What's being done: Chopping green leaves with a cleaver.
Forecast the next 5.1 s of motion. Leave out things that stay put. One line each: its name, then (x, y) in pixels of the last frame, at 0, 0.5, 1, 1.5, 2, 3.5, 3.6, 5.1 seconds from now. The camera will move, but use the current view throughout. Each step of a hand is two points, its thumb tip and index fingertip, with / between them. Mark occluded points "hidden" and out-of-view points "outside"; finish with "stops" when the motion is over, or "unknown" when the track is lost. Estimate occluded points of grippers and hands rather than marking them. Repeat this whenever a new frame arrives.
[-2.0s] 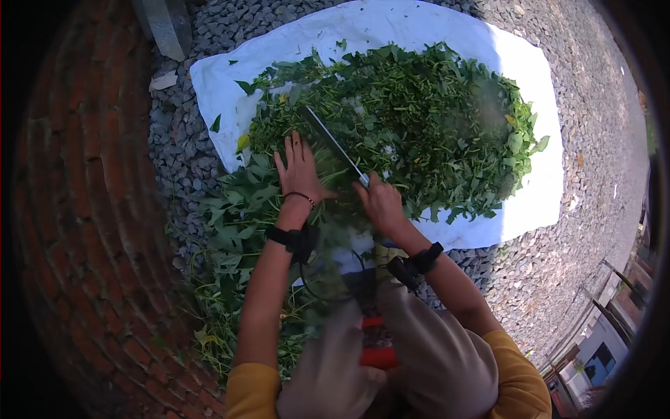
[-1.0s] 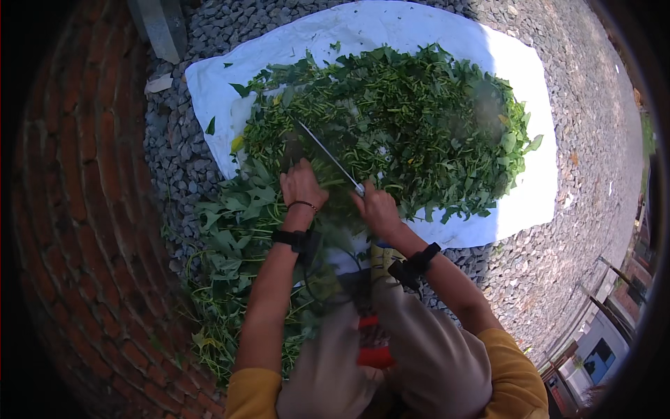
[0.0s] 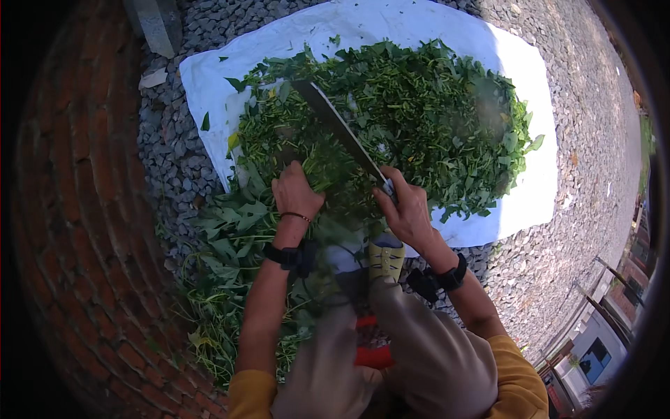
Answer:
steel cleaver: (348, 137) (346, 174) (334, 143) (339, 176) (332, 175) (340, 157) (344, 152) (383, 151)
bunch of leafy green stems: (303, 189) (307, 193) (308, 192) (299, 200) (303, 202) (299, 209) (295, 209) (210, 224)
pile of chopped green leaves: (401, 124) (401, 124) (401, 124) (401, 124) (401, 124) (395, 127) (397, 127) (432, 128)
left hand: (320, 192)/(301, 173) (321, 196)/(313, 173) (327, 197)/(316, 171) (324, 203)/(298, 167) (326, 206)/(308, 181) (324, 215)/(288, 182) (321, 214)/(288, 182) (231, 231)/(207, 212)
right hand: (376, 191)/(381, 168) (375, 211)/(382, 203) (356, 177)/(366, 172) (369, 215)/(374, 206) (364, 215)/(367, 203) (364, 186)/(371, 182) (369, 183)/(376, 179) (402, 195)/(408, 193)

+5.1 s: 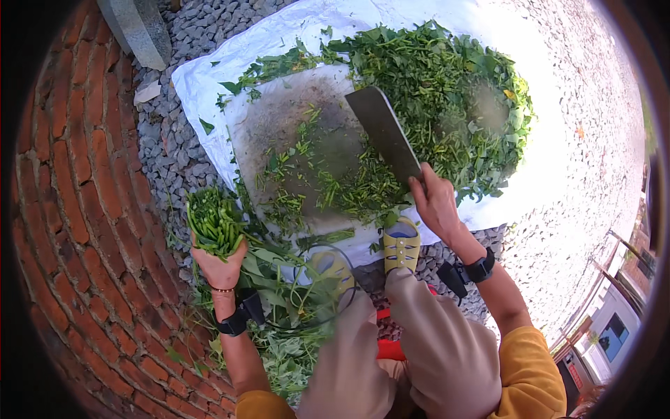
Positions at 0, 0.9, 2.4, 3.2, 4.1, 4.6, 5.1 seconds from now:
steel cleaver: (388, 139) (420, 146) (348, 157) (362, 153) (366, 150) (338, 144) (337, 141)
bunch of leafy green stems: (220, 230) (266, 164) (300, 184) (302, 179) (307, 185) (305, 187) (301, 187)
left hand: (242, 236)/(216, 219) (291, 175)/(295, 148) (336, 173)/(322, 159) (344, 173)/(326, 143) (344, 181)/(328, 163) stops
right hand: (412, 182)/(418, 180) (435, 191)/(440, 191) (368, 194)/(375, 188) (390, 191)/(397, 184) (400, 192)/(405, 184) (365, 175)/(370, 167) (365, 183)/(371, 176)

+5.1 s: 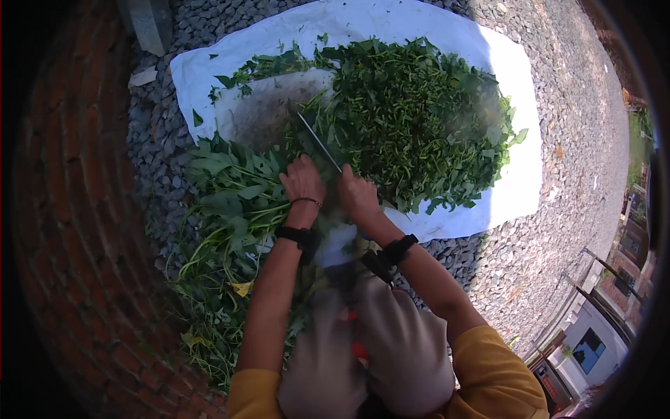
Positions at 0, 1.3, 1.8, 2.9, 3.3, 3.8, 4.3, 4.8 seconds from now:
steel cleaver: (319, 144) (314, 131) (328, 121) (337, 134) (337, 171) (312, 122) (300, 148) (316, 137)
bunch of leafy green stems: (281, 185) (277, 179) (278, 178) (269, 188) (277, 192) (276, 189) (279, 192) (277, 203)
left hand: (318, 182)/(305, 164) (317, 177)/(303, 152) (316, 180)/(304, 155) (311, 199)/(288, 158) (317, 186)/(304, 171) (318, 183)/(305, 169) (316, 179)/(306, 169) (324, 198)/(285, 166)
right hand: (343, 185)/(349, 179) (349, 172)/(352, 164) (351, 162)/(357, 157) (359, 179)/(362, 164) (369, 207)/(366, 190) (341, 166)/(346, 158) (339, 186)/(336, 172) (338, 166)/(341, 156)

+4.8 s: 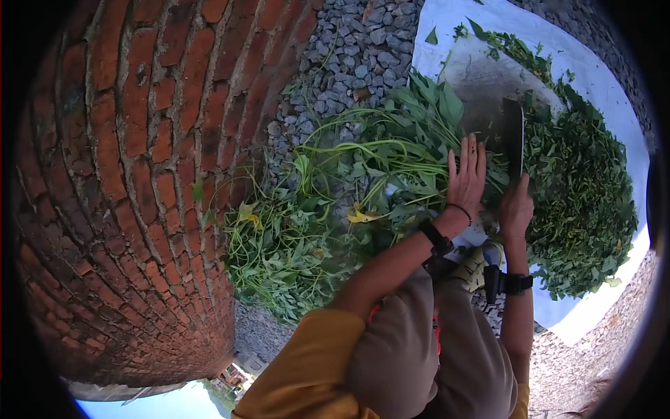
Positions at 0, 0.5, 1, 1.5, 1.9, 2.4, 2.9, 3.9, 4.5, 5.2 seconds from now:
steel cleaver: (514, 144) (547, 157) (507, 161) (525, 165) (502, 147) (564, 173) (606, 238) (528, 184) (508, 153) (502, 177)
bunch of leafy green stems: (445, 166) (447, 139) (448, 155) (451, 156) (447, 158) (448, 156) (447, 156) (466, 157) (453, 162) (452, 165)
pile of chopped green leaves: (578, 192) (578, 192) (578, 192) (578, 192) (578, 192) (591, 209) stops
left hand: (482, 196)/(480, 144) (482, 165)/(482, 138) (483, 174)/(482, 152) (484, 180)/(485, 155) (481, 179)/(483, 153) (478, 177)/(482, 152) (479, 180)/(484, 154) (487, 193)/(503, 148) (479, 183)/(485, 165) (484, 180)/(486, 166)
right hand: (513, 181)/(520, 176) (537, 208)/(542, 207) (512, 214)/(520, 199) (524, 216)/(533, 210) (505, 197)/(513, 183) (551, 208)/(558, 209) (588, 267)/(592, 269) (525, 227)/(533, 225) (505, 207)/(514, 198) (500, 223)/(508, 214)

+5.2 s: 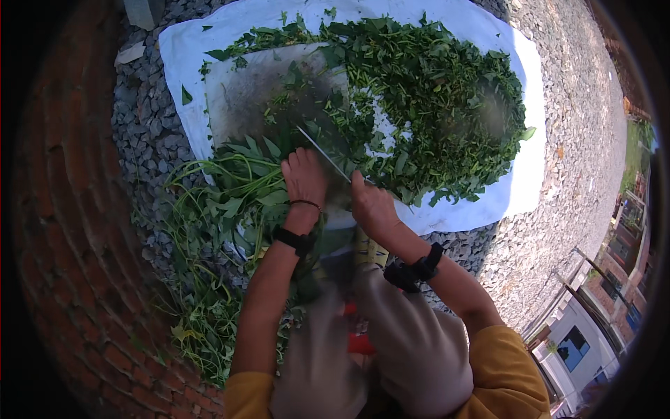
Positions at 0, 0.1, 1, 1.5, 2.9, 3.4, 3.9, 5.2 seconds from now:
steel cleaver: (326, 156) (301, 132) (348, 118) (356, 123) (318, 105) (344, 155) (304, 121) (325, 122)
bunch of leafy green stems: (281, 181) (280, 181) (259, 177) (286, 173) (281, 190) (276, 180) (277, 187) (268, 191)
left hand: (319, 168)/(310, 157) (312, 164)/(312, 161) (284, 190)/(274, 151) (313, 164)/(303, 143) (333, 185)/(304, 148) (314, 170)/(302, 152) (320, 171)/(312, 155) (312, 183)/(301, 165)
right hand: (356, 194)/(356, 181) (335, 173)/(335, 160) (367, 159)/(374, 152) (382, 173)/(390, 166) (341, 146)/(348, 139) (371, 195)/(380, 189) (338, 156)/(341, 144) (354, 173)/(360, 165)

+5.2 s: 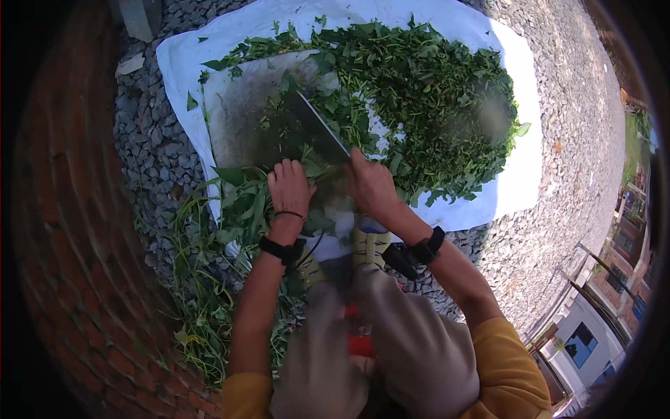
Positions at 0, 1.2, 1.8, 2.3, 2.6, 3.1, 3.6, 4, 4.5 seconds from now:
steel cleaver: (319, 127) (401, 163) (413, 216) (413, 216) (413, 216) (413, 216) (413, 216) (413, 216) hidden
bunch of leafy green stems: (267, 196) (185, 291) (218, 414) (199, 409) outside outside (169, 401) outside outside
left hand: (310, 187)/(298, 169) (151, 270)/(124, 255) outside/(144, 410) outside unknown
right hand: (349, 175)/(355, 167) (411, 196)/(412, 174) outside (263, 361)/(255, 347) (277, 359)/(271, 347) outside outside outside outside

